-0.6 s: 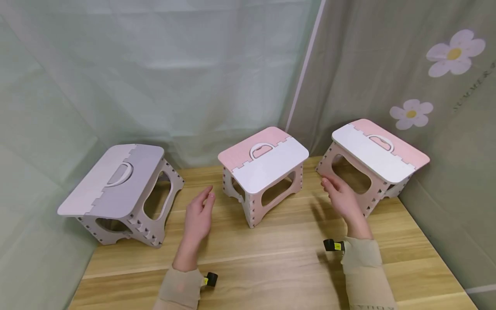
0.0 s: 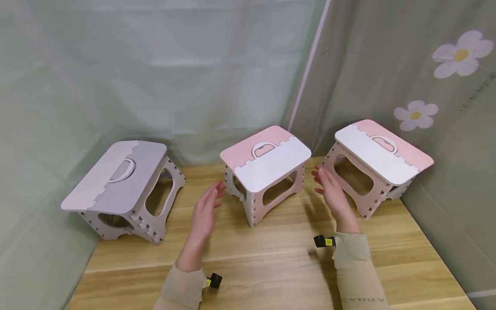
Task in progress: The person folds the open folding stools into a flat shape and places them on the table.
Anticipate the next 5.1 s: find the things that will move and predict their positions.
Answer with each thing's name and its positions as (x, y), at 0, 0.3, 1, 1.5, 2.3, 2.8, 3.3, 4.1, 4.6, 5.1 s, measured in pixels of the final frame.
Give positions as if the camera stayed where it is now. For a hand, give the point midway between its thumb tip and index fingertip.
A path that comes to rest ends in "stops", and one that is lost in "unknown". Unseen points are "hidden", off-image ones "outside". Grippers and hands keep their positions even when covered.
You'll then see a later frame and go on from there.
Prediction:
left hand: (209, 185) (210, 185) (214, 180) (224, 182) (239, 201) (239, 204) (234, 203) (231, 206) stops
right hand: (311, 168) (305, 168) (301, 166) (300, 167) (295, 177) (295, 181) (295, 184) (296, 188) (296, 190) (289, 194)

